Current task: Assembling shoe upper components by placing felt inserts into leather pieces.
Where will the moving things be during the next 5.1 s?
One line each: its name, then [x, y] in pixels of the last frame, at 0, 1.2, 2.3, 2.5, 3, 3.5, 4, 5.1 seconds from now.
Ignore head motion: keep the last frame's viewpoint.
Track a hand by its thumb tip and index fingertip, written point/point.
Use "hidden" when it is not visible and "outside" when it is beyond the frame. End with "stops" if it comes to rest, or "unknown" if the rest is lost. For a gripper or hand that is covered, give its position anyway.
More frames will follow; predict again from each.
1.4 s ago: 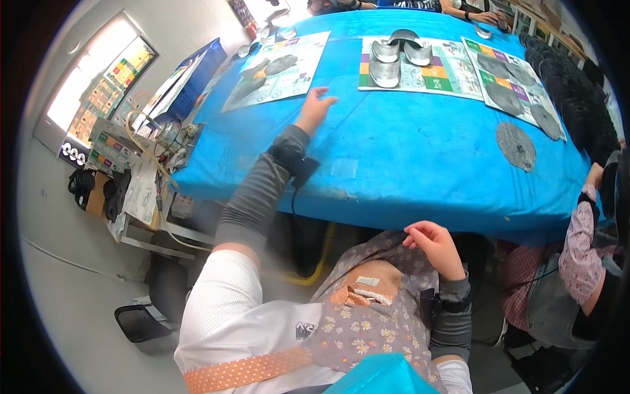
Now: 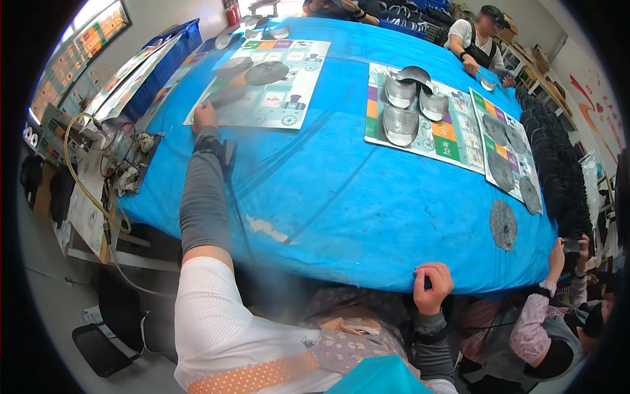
gray felt insert with black backing: [226, 96] [453, 251] [454, 178] [449, 182] [448, 183] [476, 168] [470, 166] [455, 168]
left hand: [205, 98]/[203, 103] [373, 212]/[399, 189] [424, 185]/[420, 169] [424, 185]/[420, 169] [420, 179]/[416, 167] [417, 176]/[423, 175] [423, 186]/[422, 183] [412, 179]/[411, 179]
right hand: [422, 268]/[421, 270] [456, 240]/[438, 226] [439, 193]/[437, 176] [431, 195]/[426, 193] [435, 195]/[428, 192] [469, 179]/[463, 170] [470, 181]/[464, 172] [458, 175]/[449, 178]

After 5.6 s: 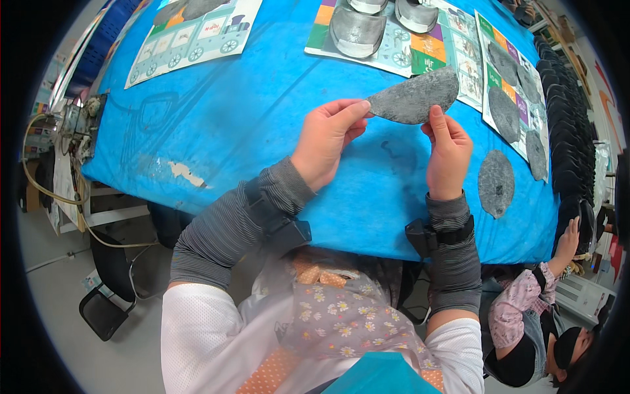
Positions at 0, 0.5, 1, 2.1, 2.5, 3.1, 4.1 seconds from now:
gray felt insert with black backing: [416, 98] [430, 88] [444, 82] [424, 105] [407, 119] [442, 141] [445, 149]
curved black leather piece: [356, 33] [356, 33] [355, 30] [314, 72] [332, 70] [389, 138] [398, 147]
left hand: [365, 102]/[368, 102] [345, 50]/[346, 36] outside/[353, 9] [288, 59]/[336, 42] [331, 81]/[343, 48] [375, 176]/[402, 80] [381, 184]/[411, 89]
right hand: [437, 108]/[426, 112] [441, 104]/[443, 113] [438, 100]/[440, 110] [426, 121]/[435, 127] [413, 145]/[421, 138] [425, 155]/[427, 146] [422, 161]/[423, 149]

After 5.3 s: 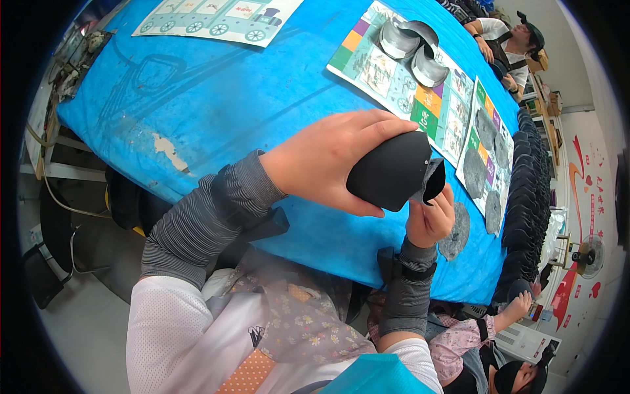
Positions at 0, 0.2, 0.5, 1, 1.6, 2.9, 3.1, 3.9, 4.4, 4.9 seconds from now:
gray felt insert with black backing: [432, 182] [431, 185] [433, 189] [429, 195] [385, 164] [376, 154] [402, 172] [412, 187] [413, 181] [405, 169]
curved black leather piece: [390, 171] [391, 175] [392, 183] [391, 185] [360, 167] [355, 153] [413, 144] [442, 167] [442, 162] [426, 153]
left hand: [377, 202]/[421, 125] [375, 206]/[422, 132] [375, 206]/[423, 137] [375, 209]/[423, 143] [361, 202]/[397, 135] [373, 114]/[377, 101] [360, 111]/[367, 87] [384, 179]/[388, 172] [381, 168]/[385, 162] [372, 156]/[371, 149]
right hand: [408, 192]/[415, 186] [409, 192]/[414, 186] [407, 193]/[412, 186] [405, 192]/[410, 187] [390, 185]/[400, 184] [375, 177]/[382, 181] [424, 165]/[417, 167] [444, 191]/[438, 168] [443, 190]/[437, 164] [437, 181]/[422, 155]

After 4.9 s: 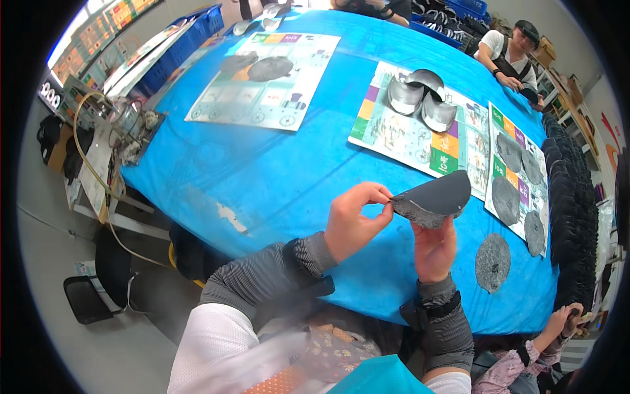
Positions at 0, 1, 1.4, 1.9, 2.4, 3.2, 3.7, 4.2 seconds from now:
gray felt insert with black backing: [421, 213] [387, 189] [398, 225] [392, 227] [399, 231] [394, 245] [390, 251] [395, 241]
curved black leather piece: [437, 194] [395, 171] [406, 207] [400, 204] [409, 203] [401, 219] [396, 224] [403, 210]
left hand: [390, 207]/[386, 201] [364, 183]/[378, 162] [381, 205]/[385, 196] [374, 200]/[381, 193] [380, 203]/[383, 196] [386, 218]/[395, 212] [384, 223]/[393, 217] [392, 213]/[393, 212]
right hand: [455, 216]/[438, 197] [418, 218]/[405, 231] [430, 211]/[427, 198] [424, 215]/[419, 210] [425, 218]/[419, 204] [418, 225]/[416, 212] [409, 227]/[411, 223] [435, 202]/[411, 203]

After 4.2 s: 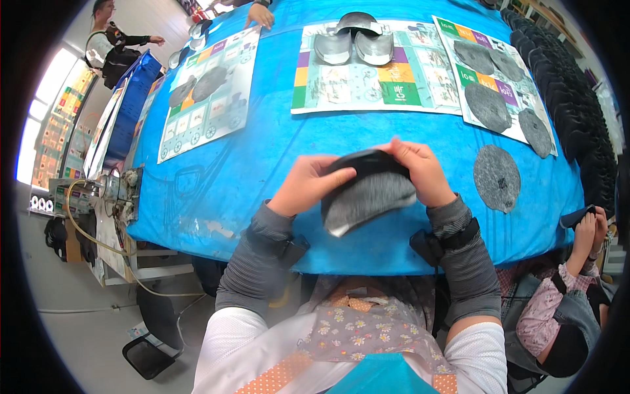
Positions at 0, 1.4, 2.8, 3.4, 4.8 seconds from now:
gray felt insert with black backing: [368, 195] [358, 190] [363, 209] [366, 188] [356, 193]
curved black leather piece: [364, 161] [357, 156] [361, 177] [362, 145] [358, 164]
left hand: [352, 168]/[357, 165] [331, 155]/[334, 153] [351, 181]/[356, 170] [339, 162]/[343, 177] [355, 177]/[342, 155]
right hand: [395, 138]/[372, 149] [386, 163]/[376, 153] [374, 177]/[370, 168] [393, 146]/[387, 172] [375, 178]/[398, 184]

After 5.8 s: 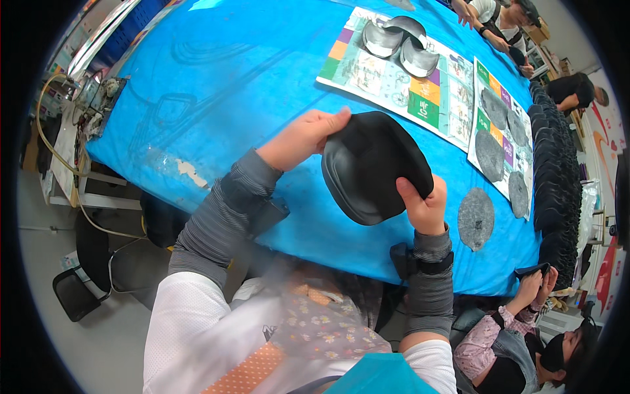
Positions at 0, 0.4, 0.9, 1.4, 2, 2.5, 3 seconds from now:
gray felt insert with black backing: [374, 168] [384, 137] [392, 139] [392, 142] [380, 200] [382, 181] [391, 160]
curved black leather piece: [402, 141] [416, 138] [430, 139] [430, 143] [387, 162] [390, 150] [396, 126]
left hand: [348, 117]/[357, 141] [379, 158]/[376, 164] [383, 166]/[371, 188] [378, 165]/[366, 180] [367, 194]/[363, 202] [373, 166]/[375, 161] [374, 148]/[369, 169]
right hand: [394, 179]/[403, 186] [401, 164]/[407, 176] [400, 164]/[384, 168] [421, 165]/[404, 164] [400, 183]/[393, 183] [404, 166]/[399, 172] [426, 147]/[413, 141]

